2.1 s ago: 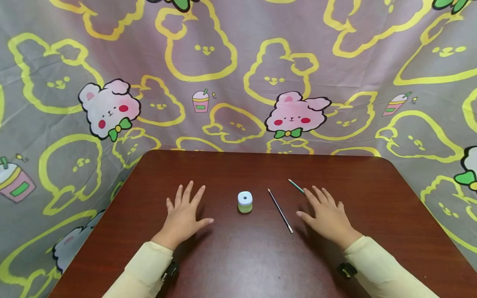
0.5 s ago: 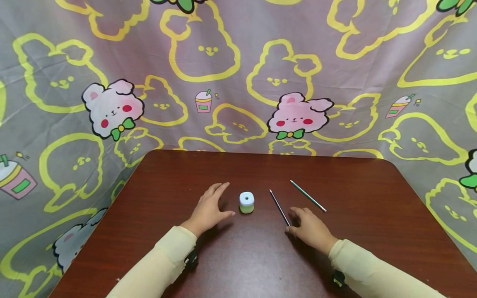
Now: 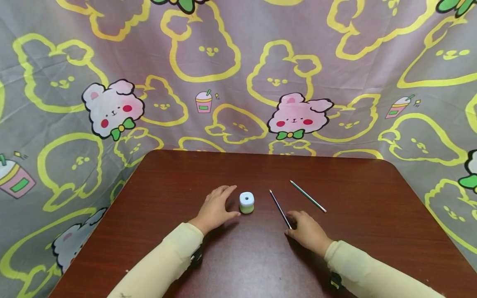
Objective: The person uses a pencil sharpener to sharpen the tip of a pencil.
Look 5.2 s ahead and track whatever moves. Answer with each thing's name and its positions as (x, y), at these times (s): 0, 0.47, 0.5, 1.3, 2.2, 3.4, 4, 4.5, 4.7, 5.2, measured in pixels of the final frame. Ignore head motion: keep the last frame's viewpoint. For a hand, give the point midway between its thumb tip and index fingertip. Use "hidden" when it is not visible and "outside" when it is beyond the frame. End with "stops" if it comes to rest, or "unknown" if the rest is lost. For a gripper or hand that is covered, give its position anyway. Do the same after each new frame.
green and white pencil sharpener: (247, 203) (247, 203) (247, 203) (246, 202) (243, 198) (237, 198) (238, 201) stops
right hand: (287, 225) (287, 225) (287, 225) (288, 224) (289, 222) (294, 214) (295, 212) (296, 211) stops

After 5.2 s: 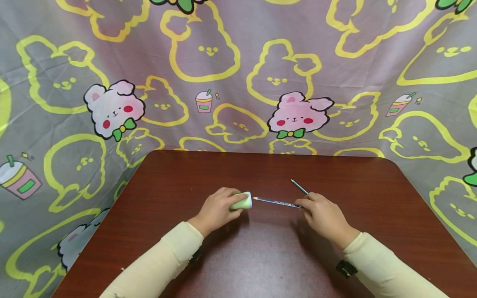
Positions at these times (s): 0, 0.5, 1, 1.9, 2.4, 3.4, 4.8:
right hand: (299, 208) (298, 207) (294, 206) (290, 205) (291, 205) (294, 203) (290, 200)

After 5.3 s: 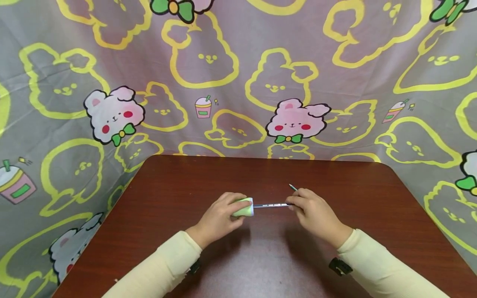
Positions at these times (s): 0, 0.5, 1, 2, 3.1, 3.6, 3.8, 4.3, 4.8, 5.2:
right hand: (288, 205) (290, 203) (291, 205) (285, 213) (285, 214) (282, 206) (285, 203) (287, 205) (284, 212) (287, 205)

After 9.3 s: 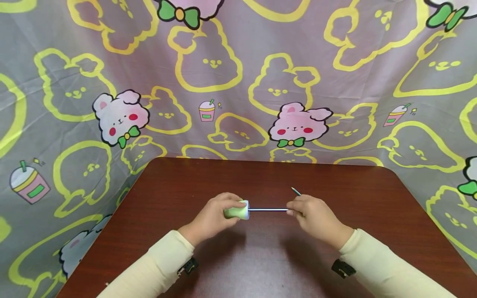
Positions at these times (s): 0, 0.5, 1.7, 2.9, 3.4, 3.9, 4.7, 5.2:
right hand: (287, 211) (287, 217) (285, 217) (287, 204) (289, 206) (290, 211) (289, 221) (284, 207)

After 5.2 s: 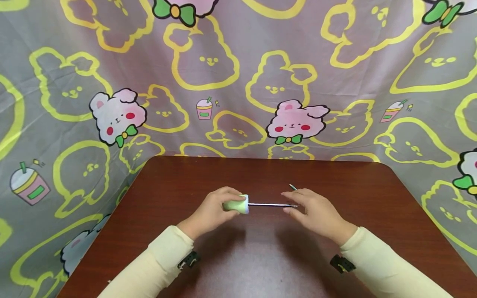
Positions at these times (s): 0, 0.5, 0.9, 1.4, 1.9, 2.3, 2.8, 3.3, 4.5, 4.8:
right hand: (282, 204) (287, 206) (284, 210) (281, 208) (285, 204) (283, 208) (282, 218) (282, 201) (282, 211) (285, 200)

